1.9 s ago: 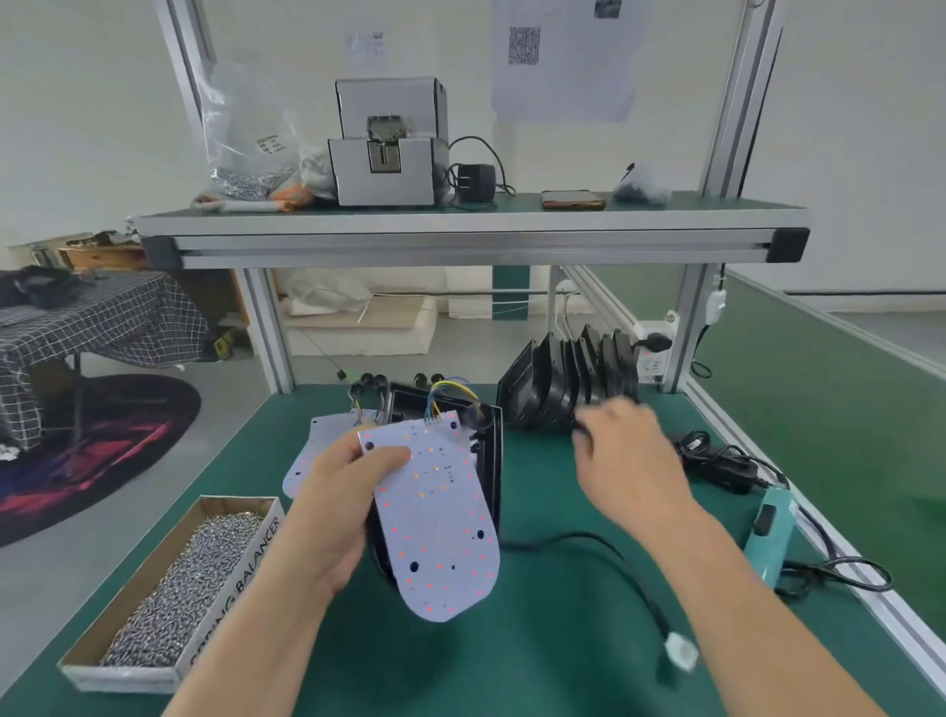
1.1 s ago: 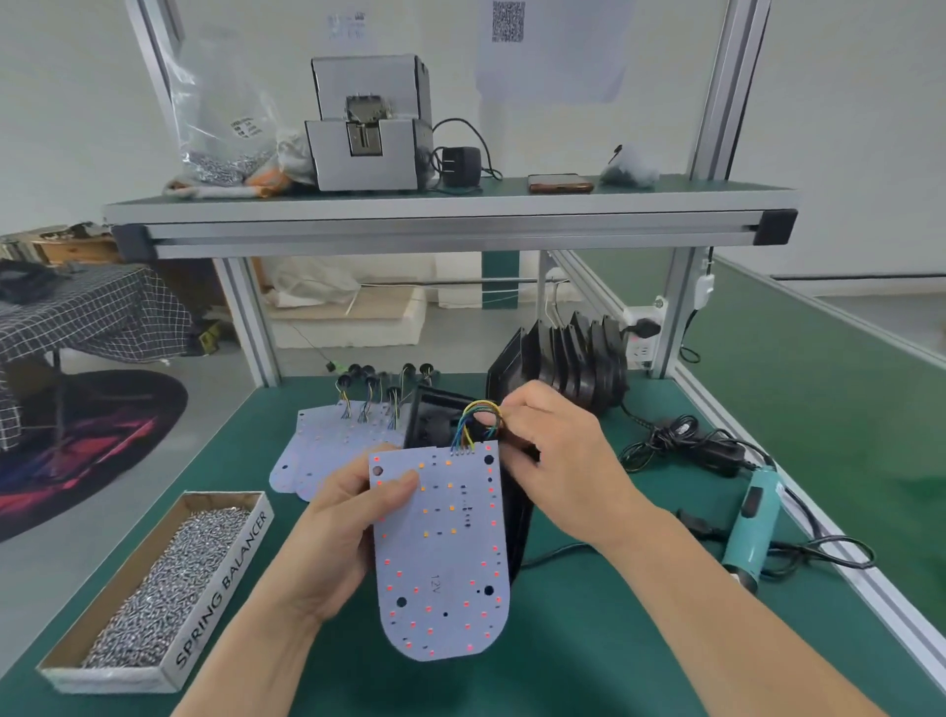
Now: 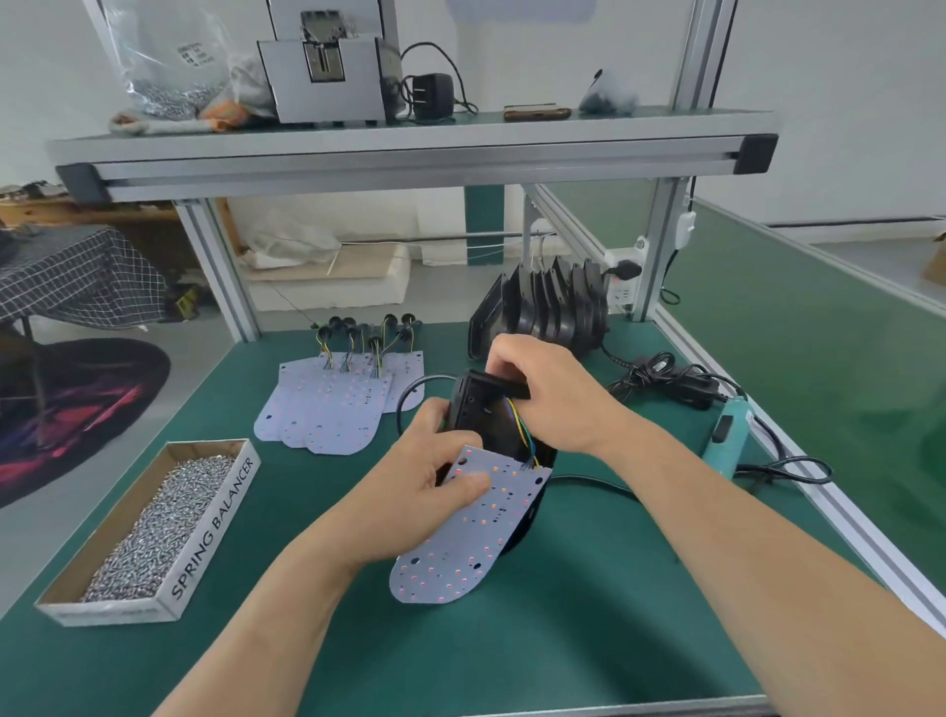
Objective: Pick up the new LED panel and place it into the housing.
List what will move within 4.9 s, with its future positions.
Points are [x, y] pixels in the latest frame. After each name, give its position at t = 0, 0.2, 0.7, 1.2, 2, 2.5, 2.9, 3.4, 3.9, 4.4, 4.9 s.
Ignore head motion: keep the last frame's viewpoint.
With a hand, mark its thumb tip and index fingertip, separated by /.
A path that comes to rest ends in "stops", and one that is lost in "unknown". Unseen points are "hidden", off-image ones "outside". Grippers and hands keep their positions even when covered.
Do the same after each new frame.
white LED panel: [470, 529] [463, 524] [466, 516] [474, 526] [439, 488] [455, 462] [464, 480] [472, 504] [477, 535] [494, 547] [485, 568]
black plastic housing: [495, 451] [510, 461] [512, 467] [513, 475] [464, 445] [453, 470] [464, 479] [471, 504] [475, 536] [492, 550] [482, 556]
left hand: [486, 470]/[463, 483] [488, 469]/[474, 485] [473, 449]/[476, 450] [473, 452]/[482, 447] [435, 412]/[448, 416] [399, 379]/[448, 392] [410, 392]/[416, 406] [446, 432]/[443, 418] [452, 451]/[448, 442] [466, 451]/[477, 436] [458, 477]/[478, 461]
right hand: [505, 396]/[503, 386] [522, 427]/[467, 388] [498, 365]/[470, 387] [467, 374]/[486, 406] [472, 429]/[486, 400] [479, 380]/[490, 387] [482, 394]/[494, 392] [507, 441]/[503, 433] [504, 446]/[506, 450] [461, 491]/[440, 434] [462, 457]/[457, 448]

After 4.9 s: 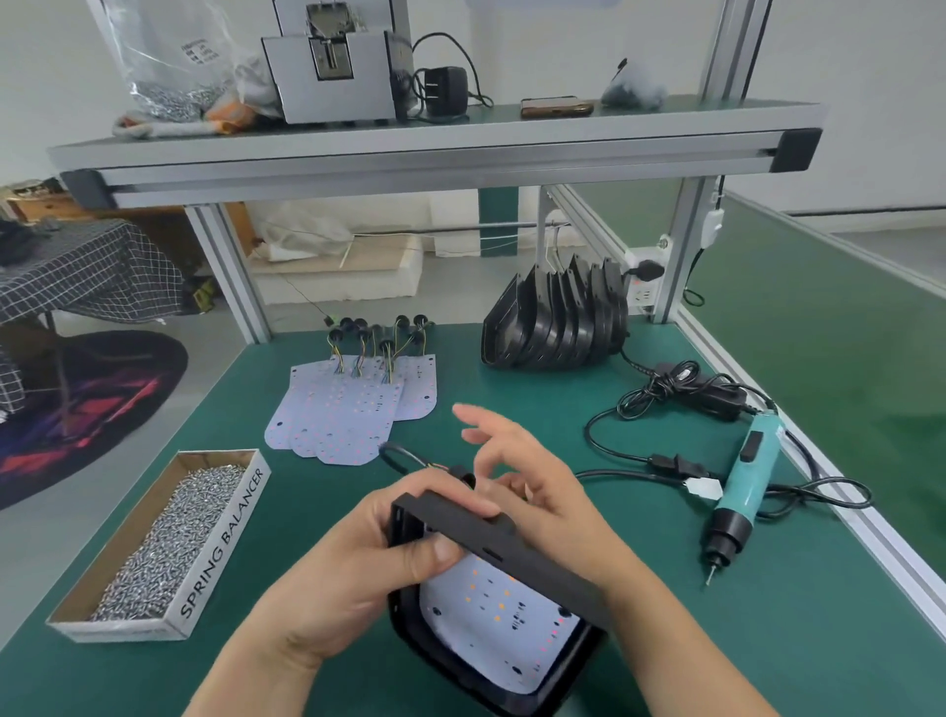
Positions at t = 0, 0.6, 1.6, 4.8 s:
black plastic housing: [497, 599] [440, 515] [440, 597] [475, 510]
left hand: [472, 520]/[492, 498] [410, 508]/[413, 478] [417, 517]/[434, 516] [476, 452]/[491, 474]
right hand: [475, 483]/[470, 474] [487, 484]/[503, 471] [424, 493]/[448, 517] [508, 454]/[516, 434]

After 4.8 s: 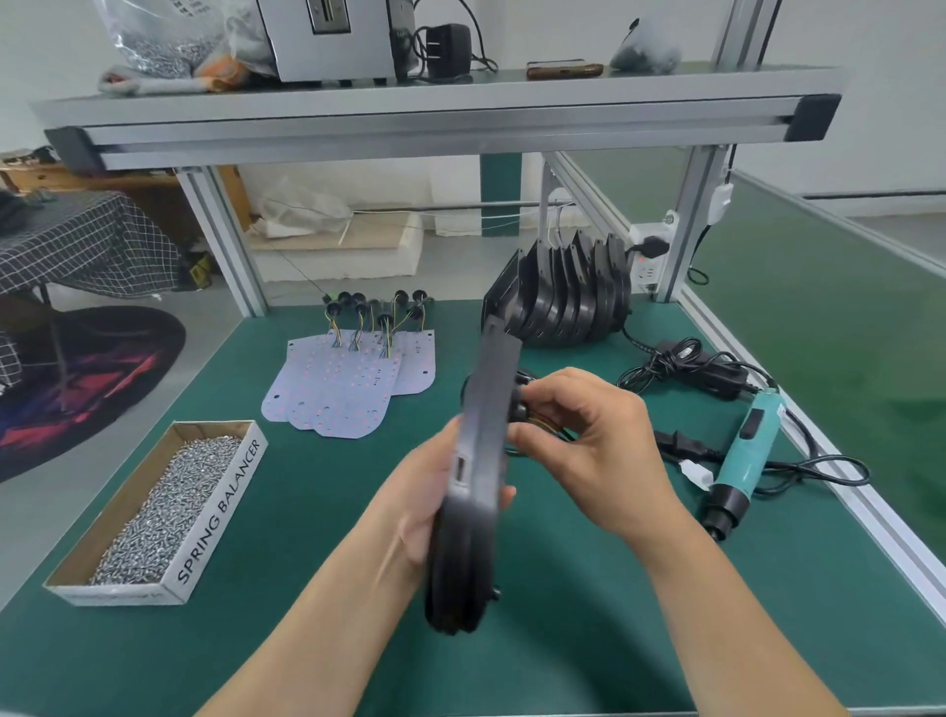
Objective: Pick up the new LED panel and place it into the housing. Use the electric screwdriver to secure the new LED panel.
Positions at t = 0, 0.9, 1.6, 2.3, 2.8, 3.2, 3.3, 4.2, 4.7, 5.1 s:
black plastic housing: [473, 480] [521, 511] [512, 500] [520, 505] stops
teal electric screwdriver: [742, 463] [742, 463] [742, 463] [742, 463] [742, 463] [742, 463] [742, 463] [742, 463] [744, 455] [725, 406]
left hand: [475, 424]/[490, 445] [513, 435]/[502, 413] [473, 431]/[468, 432] [192, 481]/[200, 482] [216, 442]/[227, 444] [531, 473]/[532, 478] [526, 478]/[527, 485] [515, 468]/[523, 478] [504, 464]/[517, 464] [519, 471]/[524, 458]
right hand: [508, 425]/[516, 404] [545, 470]/[524, 445] [532, 483]/[547, 481] [543, 485]/[569, 500] [542, 484]/[568, 498] [541, 483]/[566, 495] [552, 478]/[568, 488] [536, 438]/[568, 458] [707, 465]/[779, 450] [720, 371]/[695, 371]

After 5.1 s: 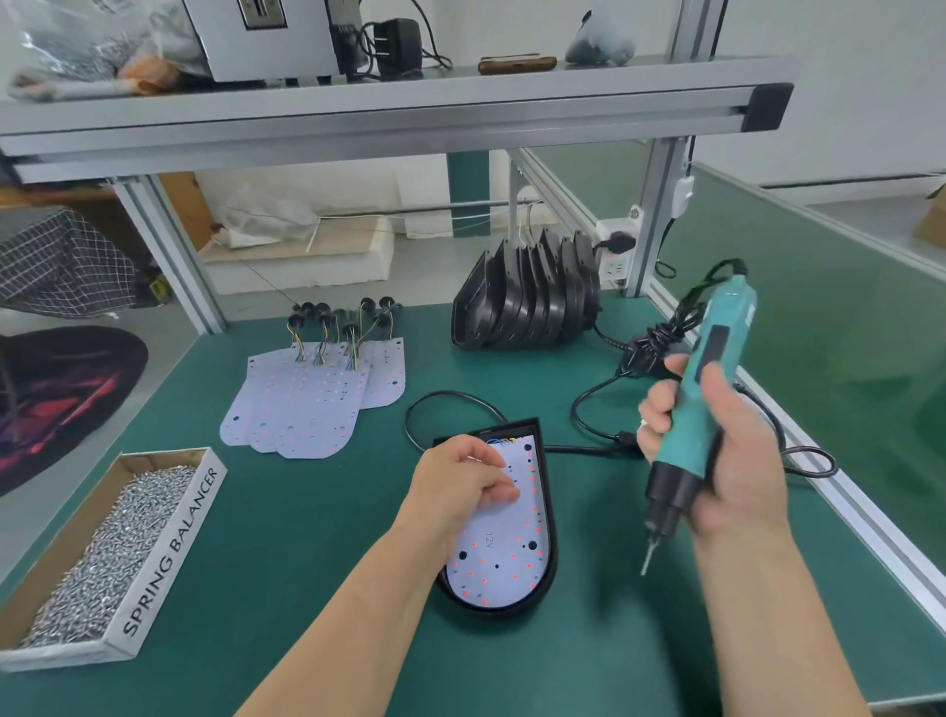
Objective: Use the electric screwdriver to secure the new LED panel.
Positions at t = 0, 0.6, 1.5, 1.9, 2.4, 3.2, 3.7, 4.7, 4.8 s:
teal electric screwdriver: [698, 407] [658, 382] [645, 390] [647, 391] [644, 395] [671, 380] [665, 383] [678, 370] [681, 360]
small silver screw: hidden [516, 468] [505, 465] [505, 463] [506, 468] [528, 457] [528, 460] [538, 450] [542, 446]
left hand: [495, 482]/[498, 469] [502, 471]/[508, 472] [500, 469]/[504, 468] [499, 472]/[503, 469] [522, 476]/[509, 449] [525, 472]/[534, 470] [519, 471]/[525, 467] [511, 470]/[514, 444] [511, 469]/[518, 446]
right hand: [691, 369]/[665, 370] [628, 332]/[638, 351] [618, 342]/[630, 364] [621, 341]/[630, 363] [616, 347]/[630, 367] [640, 332]/[649, 354] [637, 338]/[645, 356] [645, 328]/[657, 348] [647, 319]/[662, 339]

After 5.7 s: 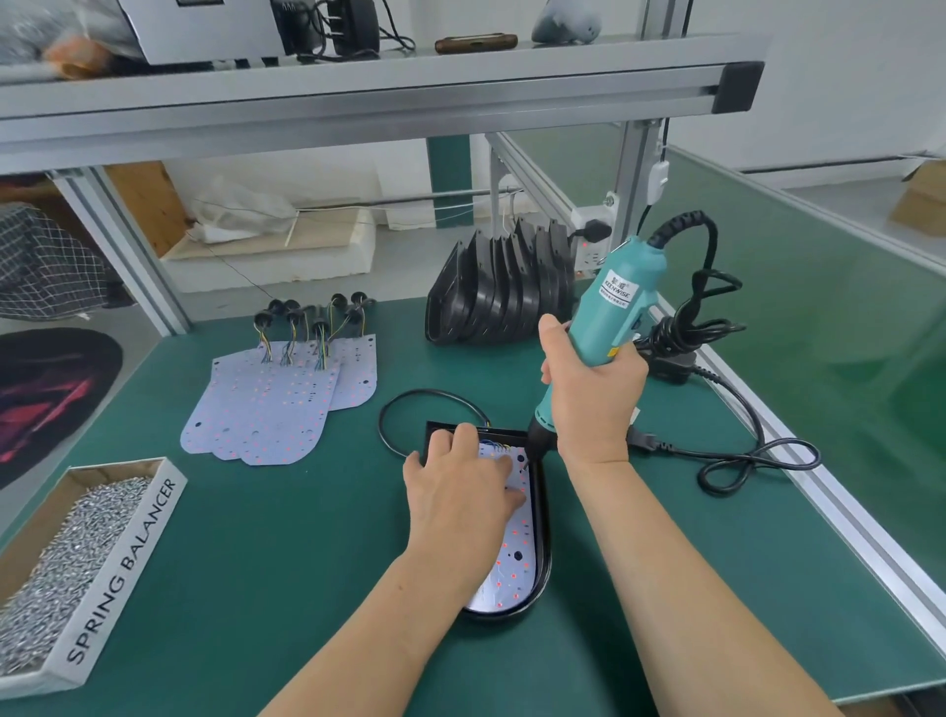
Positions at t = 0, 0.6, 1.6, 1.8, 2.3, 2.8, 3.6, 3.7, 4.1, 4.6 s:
teal electric screwdriver: [596, 340] [586, 341] [692, 461] [689, 460] [693, 463] [687, 450] [659, 445] stops
left hand: [518, 475]/[505, 456] [520, 474]/[505, 457] [152, 473]/[170, 465] unknown
right hand: [547, 318]/[560, 351] [535, 321]/[548, 361] [667, 417]/[681, 431] [663, 416]/[678, 430] [666, 419]/[681, 431] [662, 400]/[671, 413] [636, 387]/[646, 402] [635, 389]/[645, 404] [634, 388]/[644, 403] [629, 395]/[645, 413]

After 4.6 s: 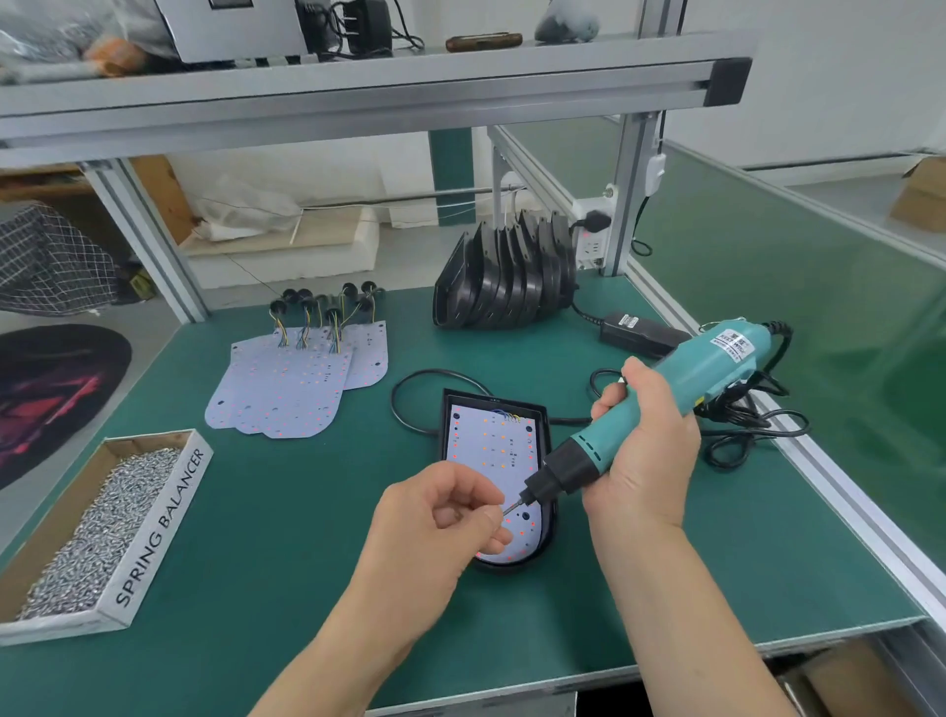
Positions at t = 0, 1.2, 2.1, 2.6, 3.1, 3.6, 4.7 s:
teal electric screwdriver: [650, 408] [588, 392] [686, 368] [643, 447] [641, 446] [642, 447] [663, 393]
left hand: [486, 515]/[494, 508] [485, 489]/[479, 490] [482, 472]/[462, 494] [165, 449]/[179, 431] [163, 490]/[182, 486] [152, 447]/[165, 455] [502, 490]/[500, 493]
right hand: [625, 361]/[640, 376] [540, 375]/[549, 387] [651, 328]/[667, 347] [619, 402]/[624, 413] [616, 403]/[622, 416] [616, 403]/[622, 415] [643, 345]/[648, 364]

